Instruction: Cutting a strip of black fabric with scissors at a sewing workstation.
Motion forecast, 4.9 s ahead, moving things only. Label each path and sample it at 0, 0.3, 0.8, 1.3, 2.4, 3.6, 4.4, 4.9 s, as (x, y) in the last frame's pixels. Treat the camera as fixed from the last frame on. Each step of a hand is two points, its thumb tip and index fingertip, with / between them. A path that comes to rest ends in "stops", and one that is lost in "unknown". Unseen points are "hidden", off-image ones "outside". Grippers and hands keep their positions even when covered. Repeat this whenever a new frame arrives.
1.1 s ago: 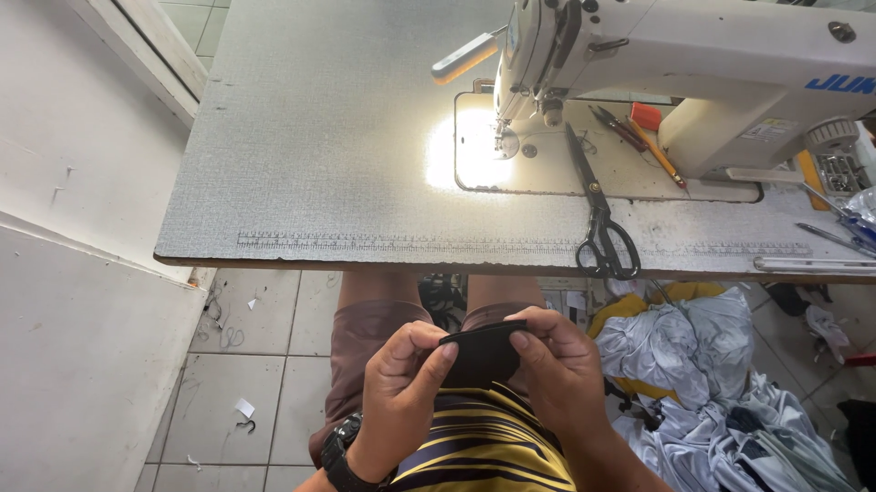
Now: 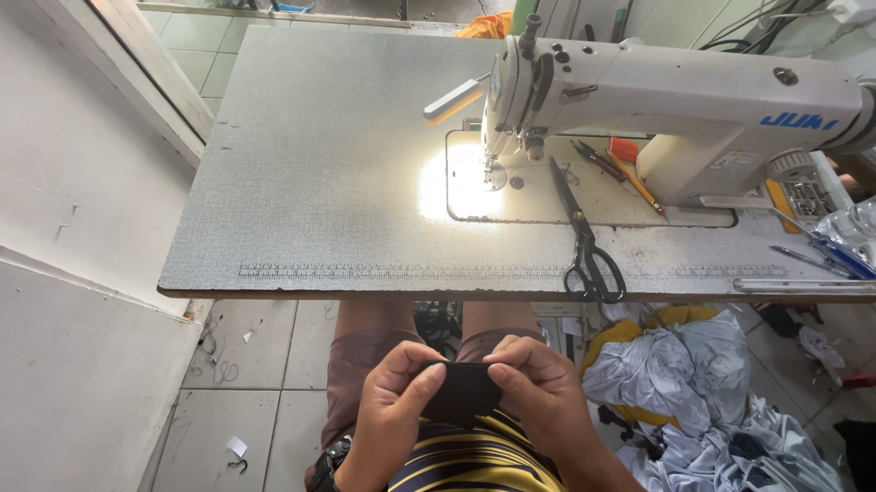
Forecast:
left hand: (440, 367)/(442, 373) (459, 381)/(459, 382) (457, 380)/(455, 383) (458, 386)/(457, 390) (468, 398)/(465, 397) (466, 395)/(460, 401) (468, 396)/(461, 400) (453, 383)/(446, 397)
right hand: (494, 369)/(489, 368) (482, 378)/(476, 373) (481, 377)/(475, 376) (477, 379)/(468, 378) (473, 385)/(472, 391) (473, 383)/(472, 388) (477, 381)/(474, 386) (451, 399)/(452, 399)

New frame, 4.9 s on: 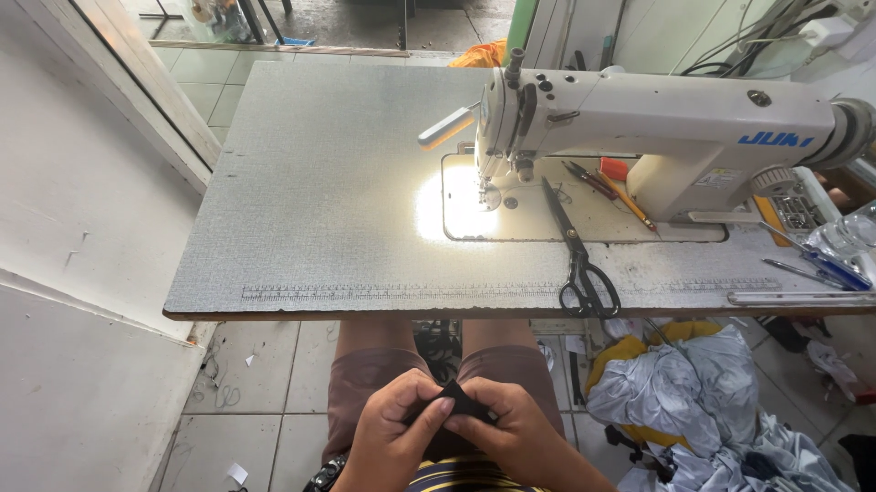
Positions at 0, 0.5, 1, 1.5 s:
right hand: (447, 417)/(448, 417) (448, 418)/(464, 425) stops

